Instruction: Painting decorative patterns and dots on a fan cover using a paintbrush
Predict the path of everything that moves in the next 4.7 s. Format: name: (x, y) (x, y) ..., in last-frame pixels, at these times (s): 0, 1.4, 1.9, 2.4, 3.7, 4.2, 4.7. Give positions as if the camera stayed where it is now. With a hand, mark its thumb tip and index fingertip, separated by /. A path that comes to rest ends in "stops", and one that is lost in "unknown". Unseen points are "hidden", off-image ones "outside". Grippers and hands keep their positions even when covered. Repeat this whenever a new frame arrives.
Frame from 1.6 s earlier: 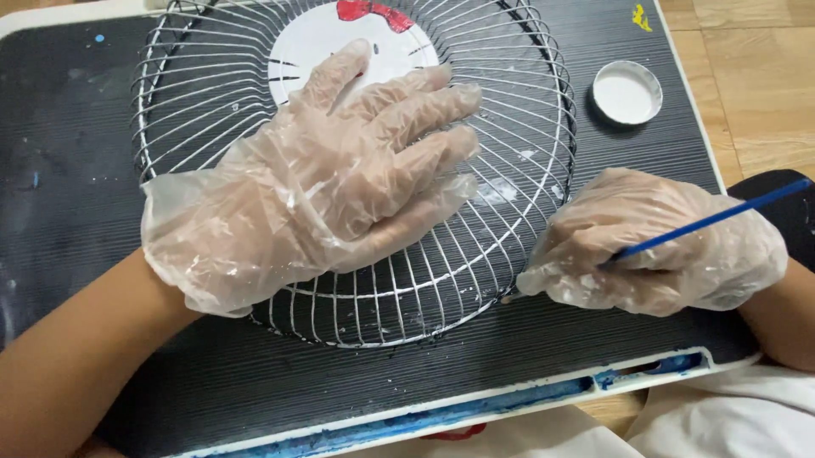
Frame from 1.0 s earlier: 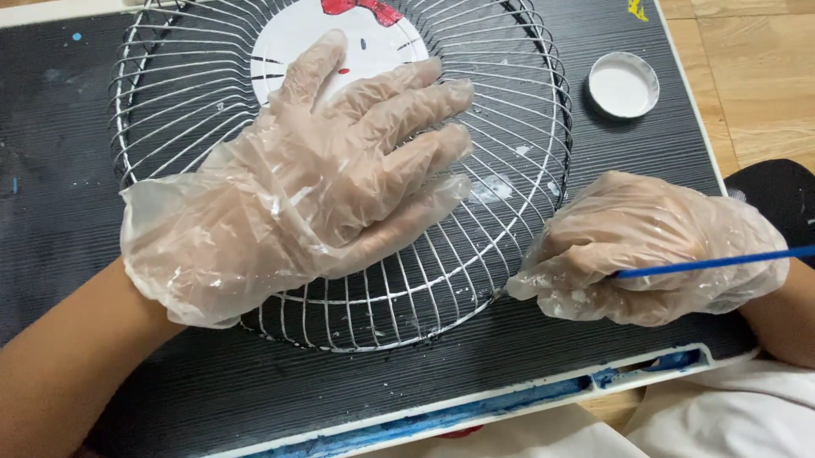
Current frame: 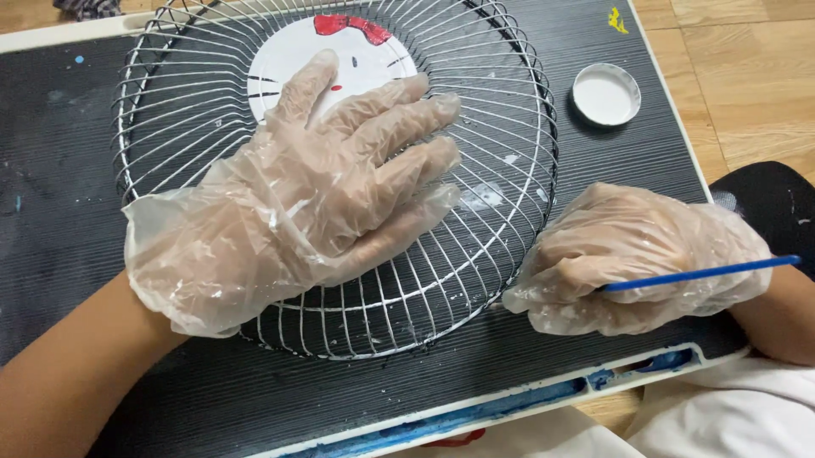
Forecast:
round wire fan cover with Hello Kitty center: (334, 120) (336, 119) (335, 122) (340, 119) (342, 125) (311, 97) (304, 81)
blue paintbrush: (652, 281) (648, 292) (640, 284) (637, 289) (719, 169) (738, 190) (728, 214)
left hand: (428, 202)/(437, 153) (428, 208)/(442, 159) (430, 211)/(441, 159) (434, 210)/(443, 156) (430, 210)/(446, 156) (380, 166)/(402, 122) (381, 158)/(392, 93)
right hand: (571, 297)/(540, 274) (526, 327)/(540, 309) (547, 318)/(558, 300) (540, 303)/(551, 289) (679, 158)/(637, 163) (704, 159)/(709, 164) (680, 184)/(746, 238)

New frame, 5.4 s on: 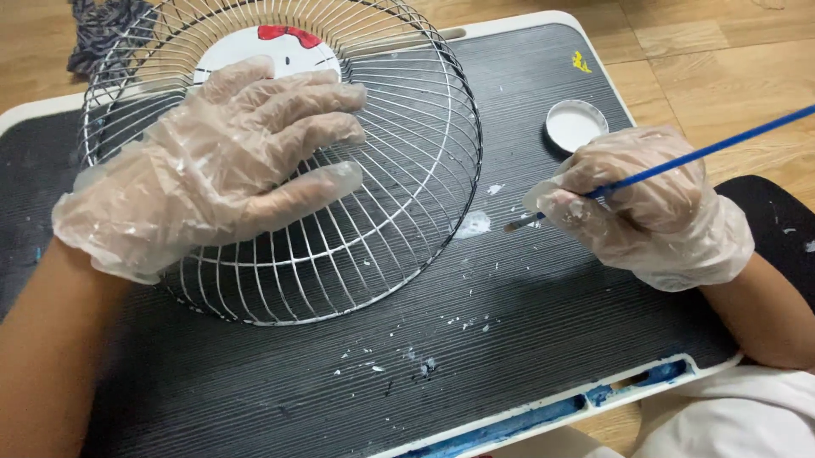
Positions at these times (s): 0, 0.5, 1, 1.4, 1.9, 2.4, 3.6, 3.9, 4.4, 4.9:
round wire fan cover with Hello Kitty center: (276, 121) (300, 142) (295, 138) (297, 141) (262, 132) (279, 155) (280, 137) (305, 117) (319, 86) (309, 140)
blue paintbrush: (662, 168) (681, 167) (694, 172) (698, 170) (743, 193) (710, 173) (714, 201) (702, 200) (681, 218) (722, 157)
left hand: (340, 188)/(352, 132) (368, 230)/(384, 160) (360, 215)/(380, 157) (365, 233)/(395, 155) (345, 227)/(362, 154) (362, 244)/(382, 174) (355, 214)/(374, 164) (371, 186)/(402, 123) (384, 156)/(391, 115) (373, 239)/(393, 177)
right hand: (545, 190)/(570, 203) (582, 176)/(604, 183) (604, 161)/(615, 173) (589, 172)/(604, 180) (606, 189)/(624, 197) (598, 168)/(613, 175) (591, 185)/(612, 190) (588, 175)/(603, 188) (574, 192)/(591, 205) (686, 159)/(690, 136)

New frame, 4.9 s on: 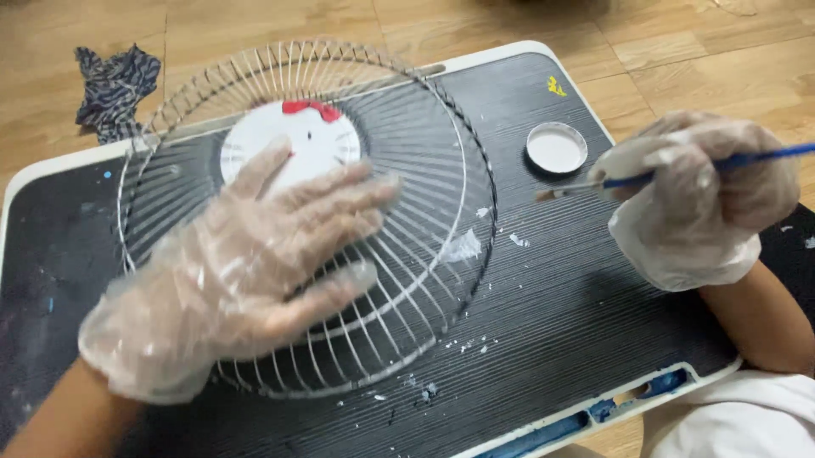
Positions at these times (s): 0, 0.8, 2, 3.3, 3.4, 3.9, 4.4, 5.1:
round wire fan cover with Hello Kitty center: (301, 188) (284, 217) (298, 214) stops
blue paintbrush: (694, 169) (638, 157) (625, 163) (620, 182) (621, 175) (614, 192) (613, 187) (616, 193)
left hand: (365, 276)/(382, 214) (360, 300)/(366, 162) (362, 270)/(367, 180) (370, 274)/(365, 187) stops
right hand: (661, 173)/(662, 152) (559, 198)/(562, 176) (554, 195)/(554, 178) (545, 204)/(547, 186) (552, 185)/(545, 184) (532, 222)/(524, 204) (534, 213)/(533, 195) (539, 209)/(542, 193)

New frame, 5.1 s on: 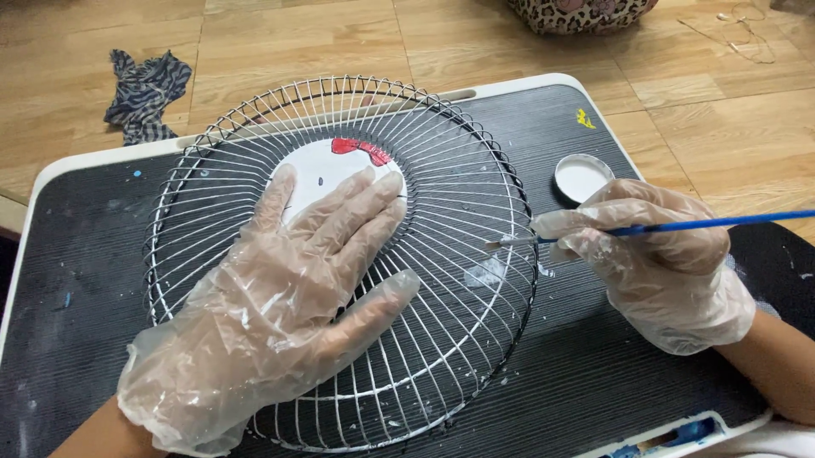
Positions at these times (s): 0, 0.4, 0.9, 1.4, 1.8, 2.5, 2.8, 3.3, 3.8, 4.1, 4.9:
blue paintbrush: (653, 228) (644, 234) (633, 223) (635, 216) (635, 240) (645, 257) (633, 221) (587, 184) (563, 187) (557, 189) (568, 180)
right hand: (571, 238)/(576, 223) (579, 262)/(573, 244) (569, 246)/(581, 247) (573, 226)/(569, 233) (585, 262)/(575, 246) (579, 263)/(578, 234) (566, 231)/(556, 234) (552, 216)/(542, 214) (543, 197)/(534, 212) (544, 195)/(542, 214) (553, 184)/(547, 203)

